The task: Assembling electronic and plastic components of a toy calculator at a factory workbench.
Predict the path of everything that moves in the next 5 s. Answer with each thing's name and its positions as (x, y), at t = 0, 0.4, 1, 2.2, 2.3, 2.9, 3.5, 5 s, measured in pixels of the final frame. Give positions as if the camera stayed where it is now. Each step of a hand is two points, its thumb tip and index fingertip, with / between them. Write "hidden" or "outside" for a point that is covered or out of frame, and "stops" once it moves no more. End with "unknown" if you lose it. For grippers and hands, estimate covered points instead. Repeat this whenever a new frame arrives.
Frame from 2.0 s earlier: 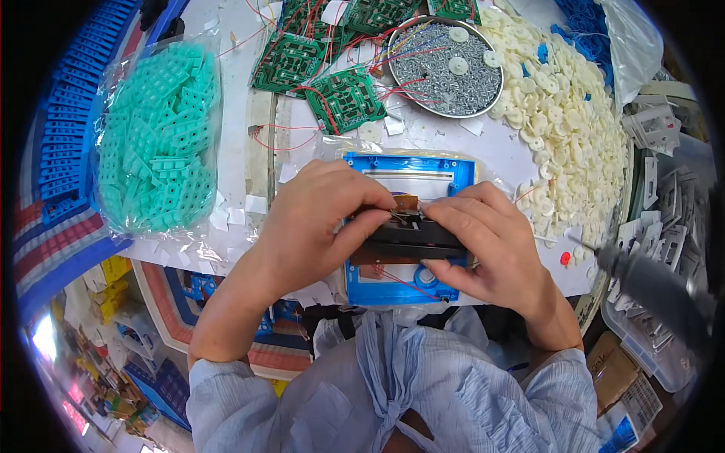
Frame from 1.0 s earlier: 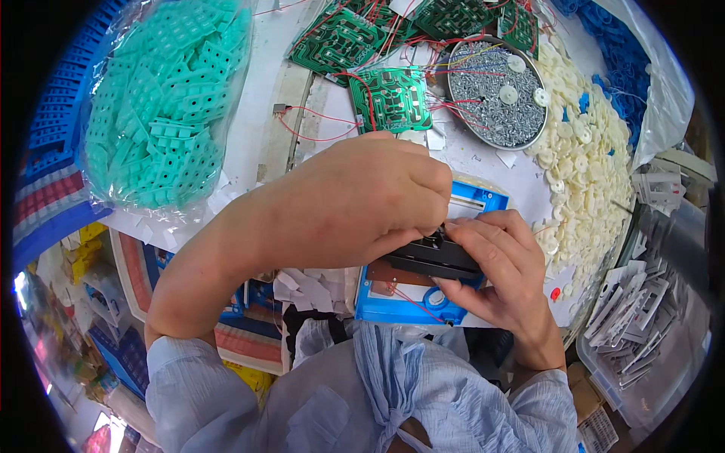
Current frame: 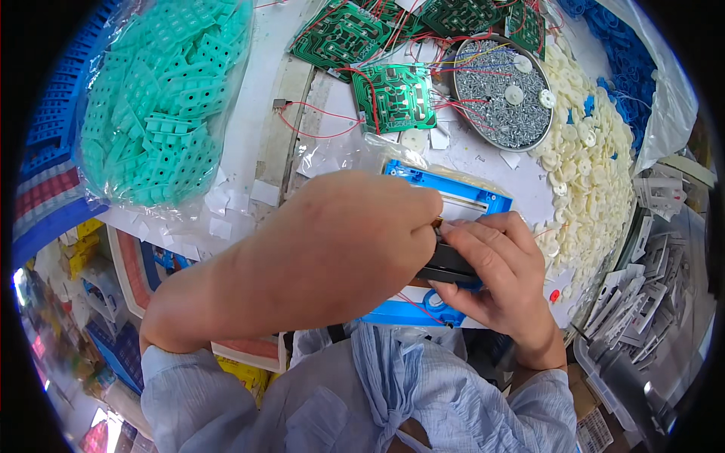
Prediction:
black plastic roller mechanism: (442, 263) (431, 261) (417, 262) (429, 256) (432, 255) (427, 261) (427, 261) (411, 271)
gray electric screwdriver: (626, 387) (626, 387) (626, 387) (626, 387) (626, 387) (697, 229) outside (571, 391)
left hand: (396, 258)/(401, 242) (394, 259)/(415, 242) (414, 226)/(413, 217) (510, 105)/(507, 105) (510, 105)/(509, 105) (548, 191)/(557, 184) (427, 312)/(437, 307) (407, 281)/(413, 245)
right hand: (444, 278)/(445, 229) (437, 282)/(427, 241) (444, 280)/(427, 243) (440, 275)/(457, 229) (440, 276)/(458, 230) unknown

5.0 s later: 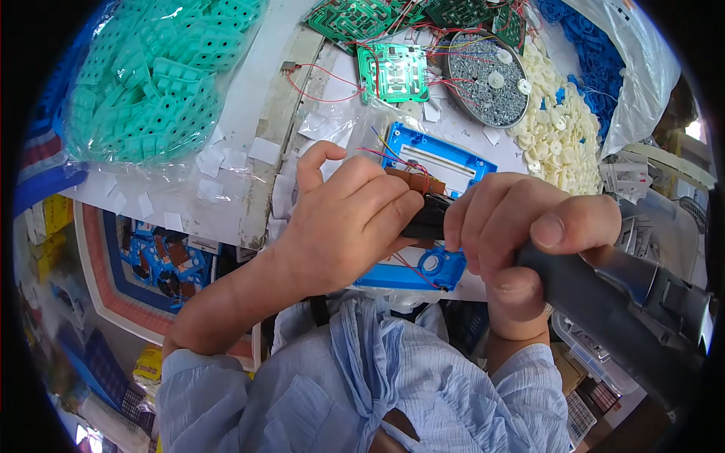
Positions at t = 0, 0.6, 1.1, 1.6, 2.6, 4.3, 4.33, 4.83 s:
blue and white toy keypad panel: (424, 210) (424, 210) (424, 210) (424, 210) (424, 210) (424, 210) (424, 210) (195, 302)
black plastic roller mechanism: (421, 219) (438, 219) (483, 169) (495, 176) (524, 175) (500, 180) (500, 181) (95, 231)
gray electric screwdriver: (595, 297) (626, 294) (680, 229) (674, 235) (658, 250) (640, 210) (642, 206) (699, 249)
left hand: (405, 242)/(414, 202) (404, 240)/(412, 206) (443, 171)/(431, 121) (391, 210)/(423, 173) (491, 99)/(487, 92) (443, 193)/(452, 171) (442, 193)/(453, 169) (139, 254)/(118, 157)
right hand: (489, 310)/(552, 227) (563, 349)/(661, 177) (460, 198)/(485, 152) (469, 199)/(470, 150) unknown

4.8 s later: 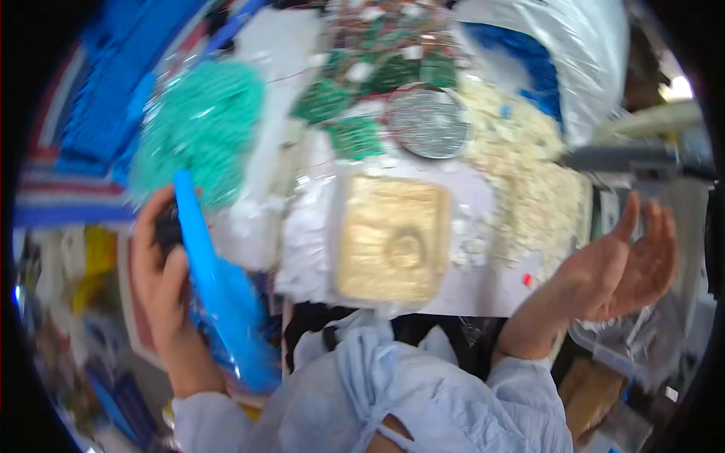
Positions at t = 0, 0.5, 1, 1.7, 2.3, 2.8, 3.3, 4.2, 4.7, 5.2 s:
blue and white toy keypad panel: (224, 289) (194, 315) (246, 347) hidden hidden hidden hidden hidden hidden hidden
blue and white toy keypad panel: hidden hidden hidden (184, 275) (184, 275) (184, 274) (157, 307) (154, 360) (150, 394) (170, 389)
left hand: (195, 245)/(185, 195) (192, 302)/(206, 292) (230, 341)/(218, 329) (232, 294)/(225, 292) (189, 273)/(188, 278) (193, 271)/(195, 281) (195, 324)/(191, 324) (205, 357)/(203, 334) (195, 360)/(172, 348) (212, 373)/(195, 365)
right hand: (616, 232)/(666, 216) (541, 160)/(534, 142) (574, 137)/(569, 123) (276, 283)/(262, 275) (243, 293)/(232, 286) (244, 295)/(237, 286) (228, 292)/(220, 286) (184, 350)/(166, 315) (200, 371)/(177, 359) (216, 369)/(195, 357)

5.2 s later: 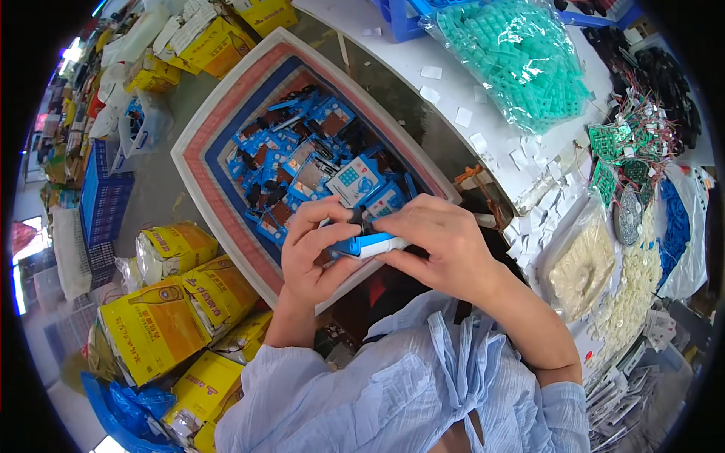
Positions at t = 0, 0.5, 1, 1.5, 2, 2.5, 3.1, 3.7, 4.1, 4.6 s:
blue and white toy keypad panel: (365, 243) (366, 244) (331, 221) hidden hidden hidden hidden hidden hidden hidden
blue and white toy keypad panel: (331, 119) (331, 119) (331, 119) (331, 119) (334, 121) (320, 109) (253, 123) (377, 139) (427, 173) (370, 206)
blue and white toy keypad panel: hidden hidden hidden hidden hidden (341, 115) (336, 166) (326, 197) (338, 222) (297, 229)
left hand: (363, 255)/(355, 229) (366, 255)/(358, 233) (336, 200)/(335, 192) (333, 116)/(316, 126) (324, 120)/(328, 127) (339, 131)/(321, 129) (301, 177)/(284, 161) (312, 241)/(280, 171) (331, 256)/(290, 204) (293, 248)/(290, 212)
right hand: (386, 255)/(381, 223) (380, 261)/(378, 225) (446, 169)/(432, 124) (441, 154)/(420, 106) (444, 166)/(435, 124) (442, 161)/(429, 118) (406, 123)/(404, 74) (433, 157)/(414, 127) (467, 188)/(429, 131) (444, 207)/(412, 162)

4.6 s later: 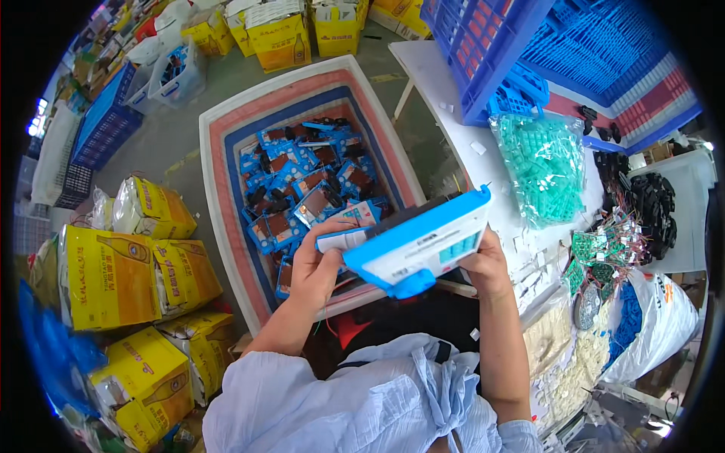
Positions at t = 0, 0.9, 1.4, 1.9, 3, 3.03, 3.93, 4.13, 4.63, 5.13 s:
blue and white toy keypad panel: (419, 243) (391, 220) (361, 221) (370, 225) hidden hidden hidden hidden hidden hidden
blue and white toy keypad panel: (346, 241) (348, 263) (342, 253) (330, 242) hidden hidden hidden hidden hidden hidden
blue and white toy keypad panel: hidden hidden hidden hidden hidden hidden hidden (322, 154) (328, 131) (322, 136)
left hand: (338, 256)/(343, 225) (343, 210)/(341, 195) (314, 213)/(330, 197) (318, 211)/(345, 188) (325, 143)/(330, 153) (322, 140)/(329, 150) (308, 141)/(301, 143) (311, 148)/(309, 150) (324, 133)/(324, 138) (318, 133)/(314, 140)
right hand: (461, 263)/(447, 223) (408, 234)/(398, 230) (381, 261)/(389, 219) (368, 276)/(380, 218) (457, 184)/(446, 140) (458, 185)/(447, 141) (456, 205)/(448, 170) (457, 209)/(451, 169) (456, 207)/(452, 169) (456, 203)/(454, 166)

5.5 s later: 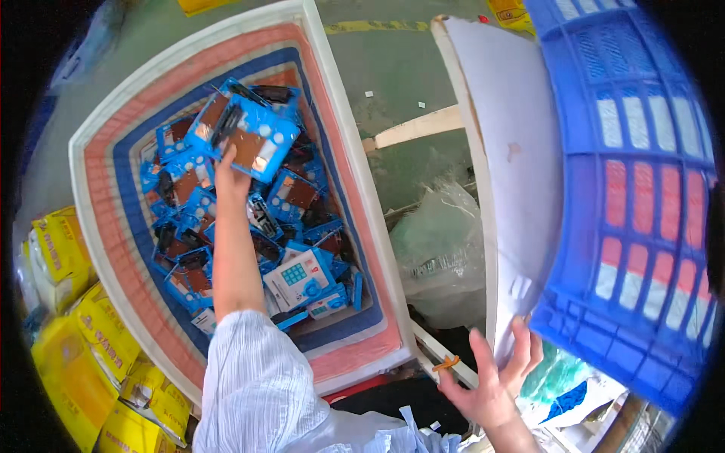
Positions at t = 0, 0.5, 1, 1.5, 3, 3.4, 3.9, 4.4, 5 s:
blue and white toy keypad panel: (256, 139) (224, 239) (281, 347) outside outside outside outside hidden hidden
pair of blue and white toy keypad panels: (213, 119) (184, 197) (219, 344) (377, 407) (429, 436) (288, 419) (167, 365) outside outside
left hand: (233, 146)/(233, 135) (205, 247)/(208, 227) (248, 369)/(262, 354) (354, 422)/(388, 427) outside/(386, 452) (291, 403)/(312, 393) (180, 369)/(198, 364) outside (337, 408)/(376, 397)
right hand: (453, 371)/(469, 338) (447, 353)/(469, 323) outside outside outside outside outside outside outside

